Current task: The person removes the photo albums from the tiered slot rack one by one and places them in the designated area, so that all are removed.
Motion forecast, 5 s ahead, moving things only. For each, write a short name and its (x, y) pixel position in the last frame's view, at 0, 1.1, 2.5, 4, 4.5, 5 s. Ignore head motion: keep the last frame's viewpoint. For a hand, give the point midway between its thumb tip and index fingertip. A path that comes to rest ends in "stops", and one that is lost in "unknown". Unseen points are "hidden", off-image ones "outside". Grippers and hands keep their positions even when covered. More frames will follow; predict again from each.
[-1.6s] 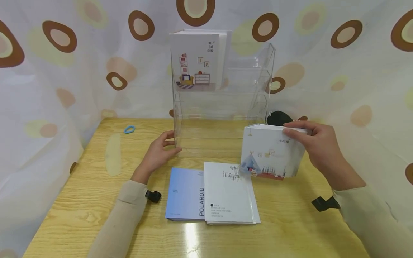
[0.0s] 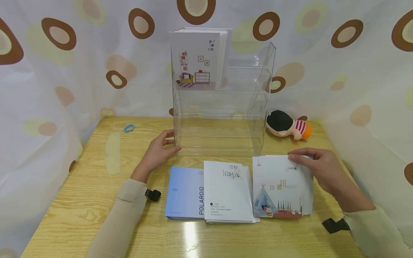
white photo album with teepee illustration: (281, 187) (277, 189) (273, 190) stops
right hand: (288, 155) (284, 157) (278, 161) stops

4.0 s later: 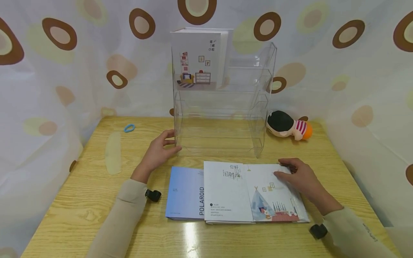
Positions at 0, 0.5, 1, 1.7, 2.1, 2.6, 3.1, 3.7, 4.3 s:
right hand: (278, 165) (280, 165) (280, 164) (279, 155) (276, 148) (273, 136) (264, 125) (254, 111) (245, 96)

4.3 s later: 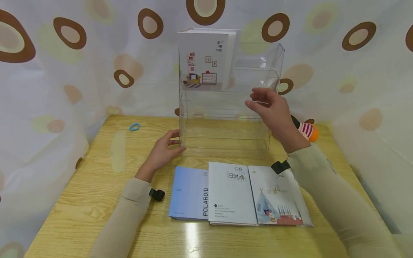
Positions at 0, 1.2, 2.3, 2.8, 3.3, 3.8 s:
right hand: (252, 97) (238, 64) (232, 43) (230, 38) stops

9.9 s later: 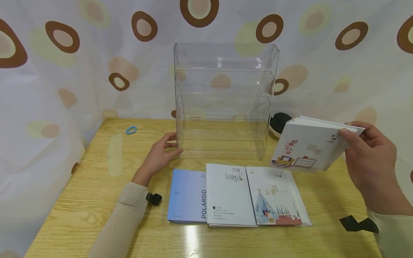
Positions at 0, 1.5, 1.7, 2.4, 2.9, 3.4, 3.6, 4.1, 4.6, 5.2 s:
white photo album with armchair and dresser illustration: (310, 145) (339, 192) (337, 193) (333, 197) (325, 193) (322, 196) (321, 196) stops
right hand: (340, 127) (366, 168) unknown

